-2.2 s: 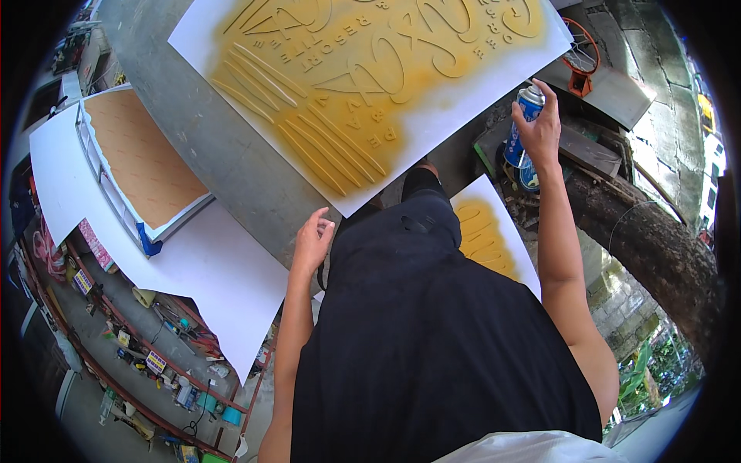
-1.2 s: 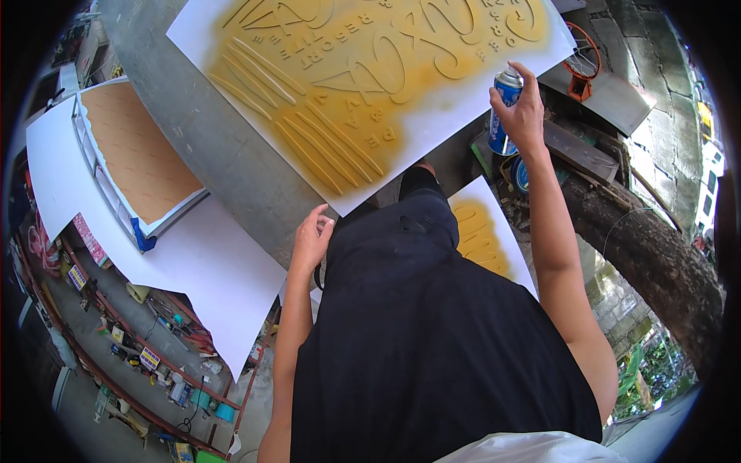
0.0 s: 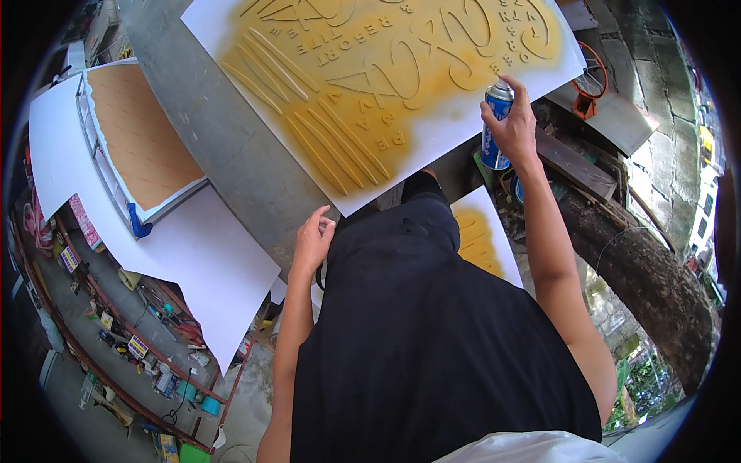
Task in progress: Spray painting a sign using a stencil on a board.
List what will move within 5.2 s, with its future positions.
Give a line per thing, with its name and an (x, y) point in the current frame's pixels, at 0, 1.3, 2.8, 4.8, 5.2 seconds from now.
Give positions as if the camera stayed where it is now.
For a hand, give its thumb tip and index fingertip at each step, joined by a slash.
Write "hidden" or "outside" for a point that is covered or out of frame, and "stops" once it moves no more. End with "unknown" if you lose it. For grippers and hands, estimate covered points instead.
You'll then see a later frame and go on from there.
blue spray paint can: (497, 125) (481, 143) (443, 141) (381, 152) (475, 5)
right hand: (485, 105)/(504, 76) (468, 126)/(486, 92) (428, 126)/(435, 89) (447, 75)/outside outside

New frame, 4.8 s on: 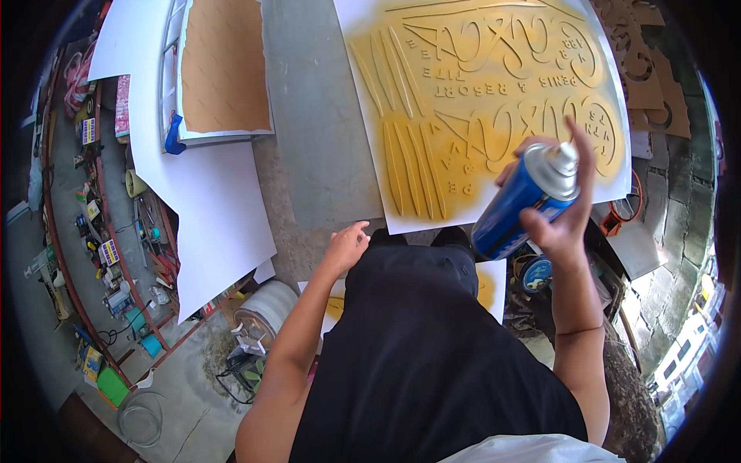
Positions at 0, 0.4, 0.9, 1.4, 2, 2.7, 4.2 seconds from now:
blue spray paint can: (523, 203) (591, 122) (613, 133) (549, 136) (702, 170) (708, 257) (672, 402)
left hand: (368, 240)/(368, 224) (373, 221)/(370, 206) (404, 225)/(401, 204) (545, 191)/(588, 164) (491, 200)/(506, 168) (348, 224)/(348, 217) (340, 215)/(339, 215)
right hand: (601, 185)/(604, 127) (628, 116)/(611, 102) (650, 124)/(619, 98) (573, 113)/(540, 102) (706, 167)/(689, 133) (697, 263)/(700, 163) unknown

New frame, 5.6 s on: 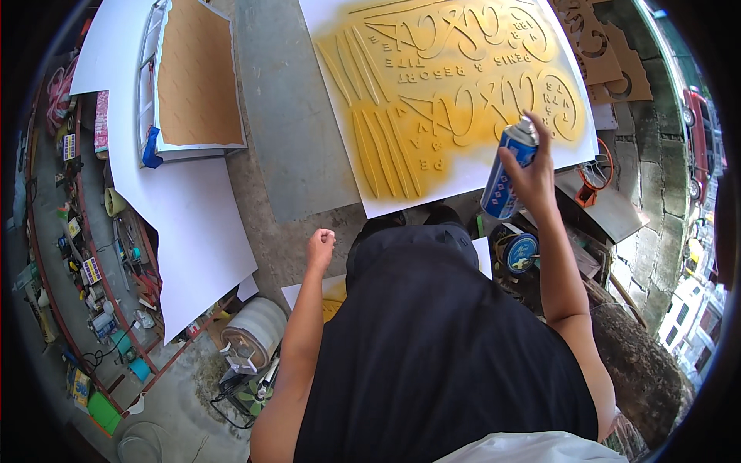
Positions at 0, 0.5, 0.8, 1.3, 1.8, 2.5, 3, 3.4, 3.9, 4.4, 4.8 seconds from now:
blue spray paint can: (509, 170) (471, 162) (470, 160) (461, 173) (485, 159) (460, 155) (454, 148) (477, 155) (488, 150) (488, 140) (496, 152)
left hand: (332, 232)/(332, 233) (336, 246)/(338, 247) (335, 250)/(337, 251) (334, 246)/(335, 247) stops
right hand: (508, 150)/(531, 116) (459, 145)/(476, 114) (458, 143)/(474, 114) (451, 154)/(465, 125) (473, 140)/(490, 113) (447, 138)/(463, 109) (439, 133)/(453, 102) (464, 136)/(482, 109) (477, 129)/(494, 103) (475, 121)/(493, 93) (485, 132)/(500, 106)

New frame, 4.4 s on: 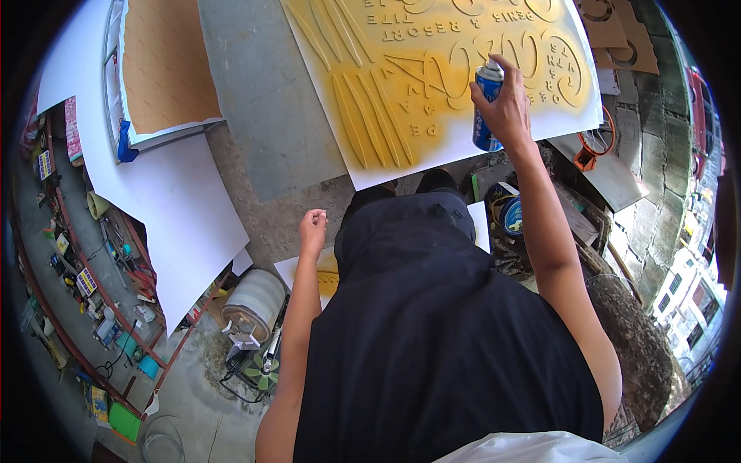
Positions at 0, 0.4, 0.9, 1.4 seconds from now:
blue spray paint can: (489, 106) (497, 120) (490, 107) (505, 119)
right hand: (474, 85)/(494, 55) (484, 97)/(502, 69) (475, 86)/(494, 56) (492, 98)/(512, 66)

